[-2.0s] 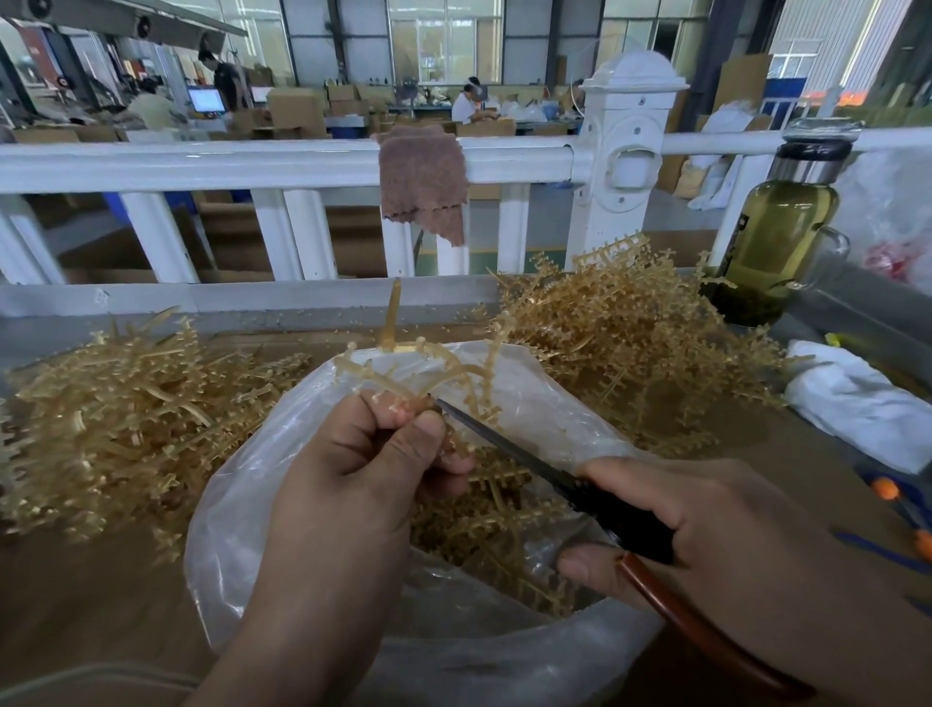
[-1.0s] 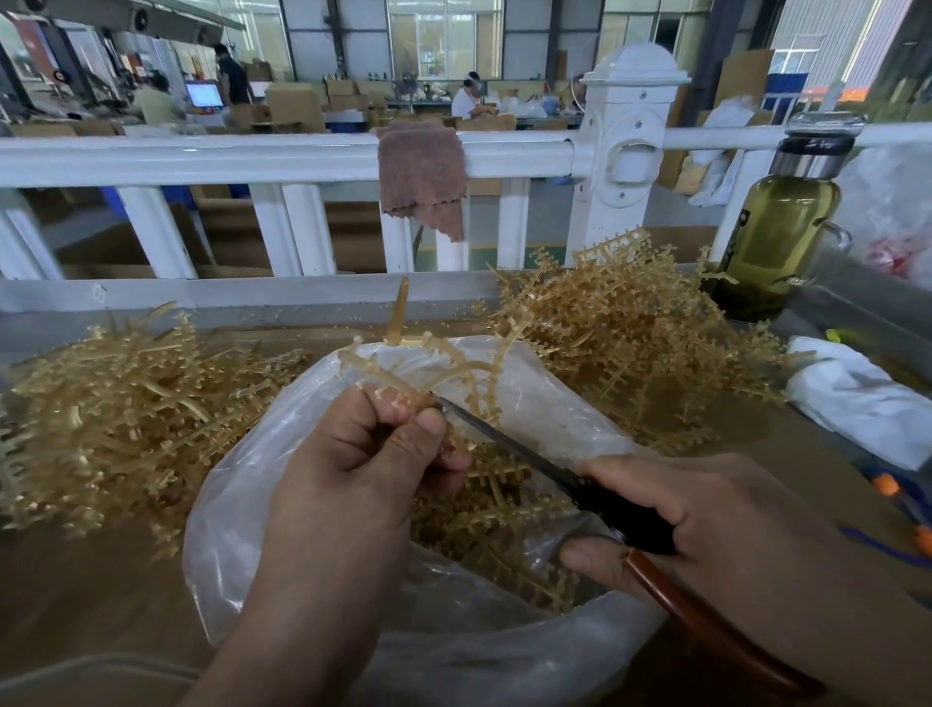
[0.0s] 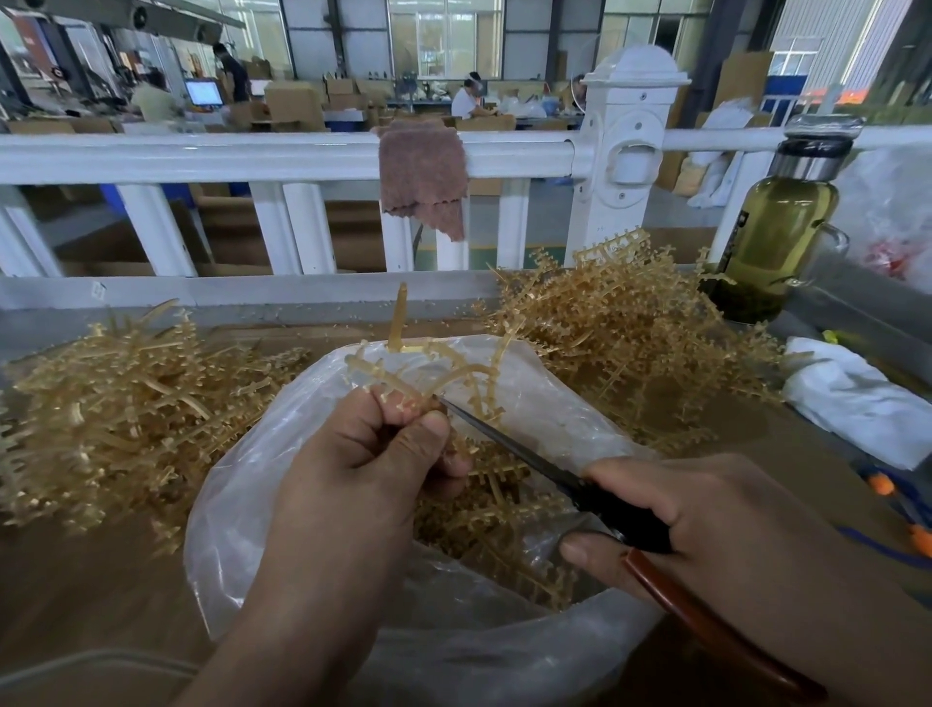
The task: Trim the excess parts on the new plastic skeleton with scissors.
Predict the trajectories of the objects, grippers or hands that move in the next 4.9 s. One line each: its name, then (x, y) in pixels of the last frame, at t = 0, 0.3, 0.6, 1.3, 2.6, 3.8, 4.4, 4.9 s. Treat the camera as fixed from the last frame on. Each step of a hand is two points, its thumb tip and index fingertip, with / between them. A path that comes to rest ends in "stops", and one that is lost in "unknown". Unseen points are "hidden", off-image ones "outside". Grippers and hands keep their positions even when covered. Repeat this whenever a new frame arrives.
golden plastic branch skeleton: (427, 376) (427, 374) (416, 366) (418, 376) (422, 380) (427, 383) (430, 384) (433, 395)
left hand: (429, 414)/(431, 439) (437, 413)/(431, 440) (423, 408)/(423, 424) (412, 407)/(420, 408) (409, 395)/(426, 399) (430, 406)/(414, 433) (423, 404)/(423, 436) (415, 397)/(439, 424)
right hand: (570, 551)/(609, 534) (568, 550)/(611, 535) (567, 549)/(584, 507) (563, 544)/(573, 500) (575, 593)/(536, 451) (571, 556)/(569, 495) (570, 543)/(590, 522) (563, 556)/(574, 508)

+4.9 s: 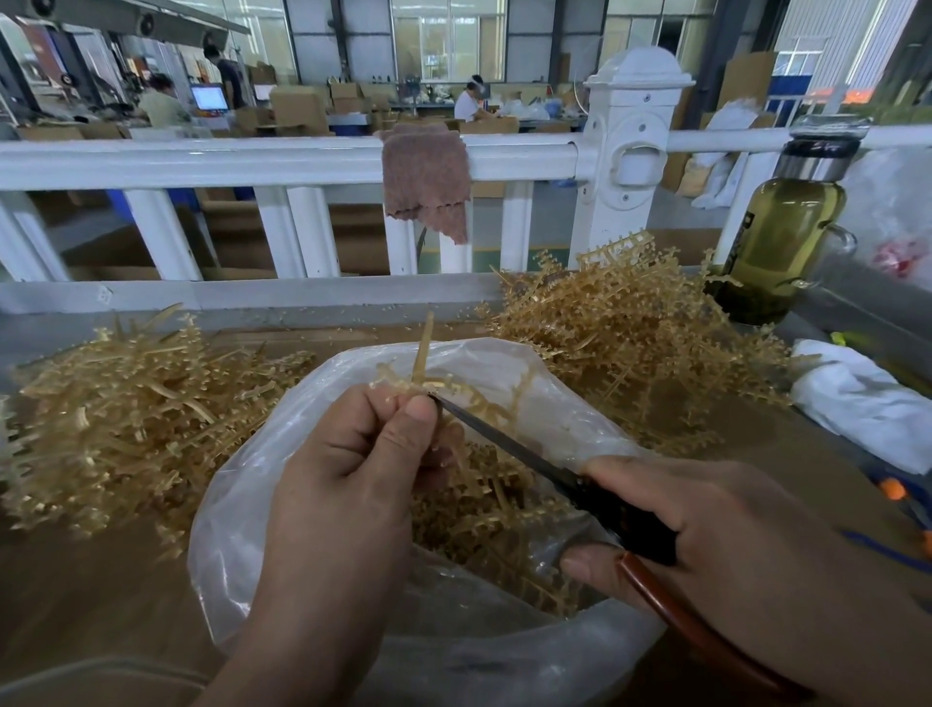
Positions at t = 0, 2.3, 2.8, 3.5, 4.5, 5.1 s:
scissors with red-brown handles: (601, 503) hidden (599, 510) (595, 503) (596, 513) (590, 521)
golden plastic branch skeleton: (440, 401) hidden (463, 429) (461, 443) (465, 452) (467, 457)

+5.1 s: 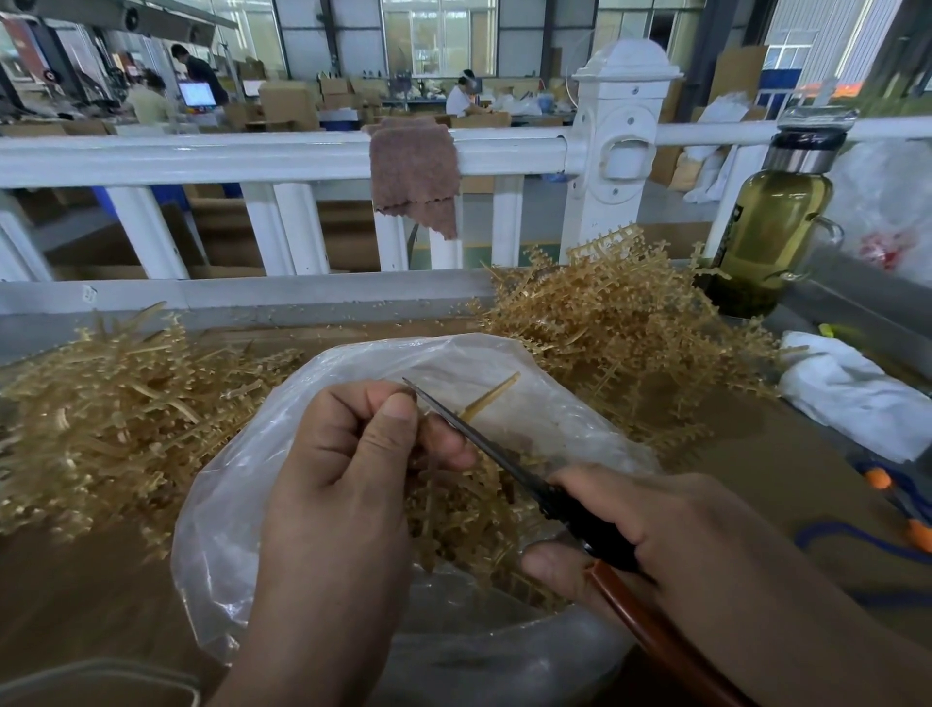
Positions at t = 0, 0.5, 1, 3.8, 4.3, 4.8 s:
golden plastic branch skeleton: (451, 452) (449, 459) (432, 462) hidden hidden hidden
right hand: (533, 568)/(540, 506) (530, 554)/(563, 532) (532, 547)/(538, 504) unknown

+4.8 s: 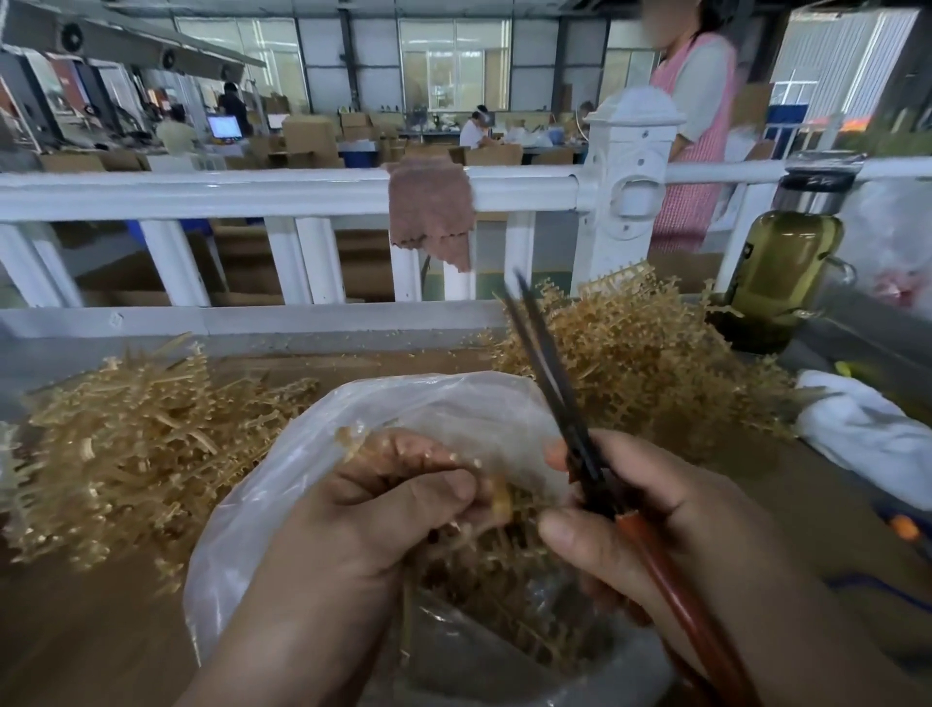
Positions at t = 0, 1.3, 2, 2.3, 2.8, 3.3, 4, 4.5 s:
scissors with red-brown handles: hidden (597, 523) (592, 531) (591, 533) stops

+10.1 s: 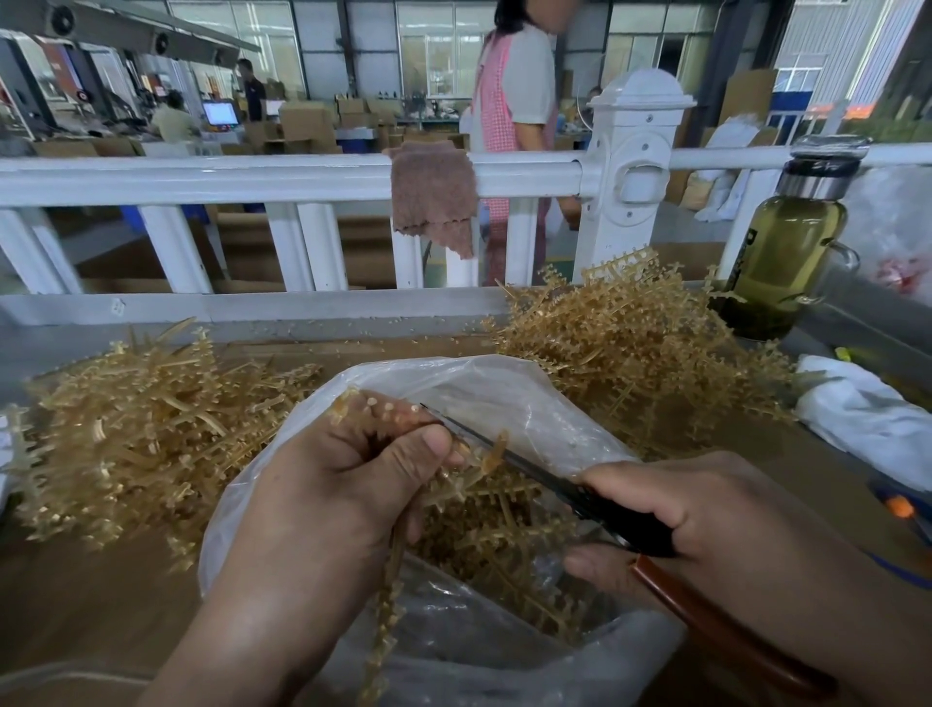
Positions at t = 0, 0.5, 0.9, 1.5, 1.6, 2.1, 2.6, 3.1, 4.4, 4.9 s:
left hand: (439, 430)/(453, 450) (442, 419)/(451, 447) (444, 448)/(438, 412) (430, 440)/(441, 440) (428, 441)/(435, 434) (432, 426)/(443, 421) (435, 435)/(445, 430) (426, 429)/(447, 453) (435, 430)/(443, 431) (440, 435)/(434, 445)
right hand: (565, 559)/(614, 534) (550, 558)/(598, 534) (560, 549)/(586, 522) (578, 575)/(585, 534) (562, 589)/(572, 534) (587, 563)/(566, 504) (591, 565)/(593, 512) (566, 558)/(596, 525) (558, 558)/(587, 526) (566, 553)/(600, 536)

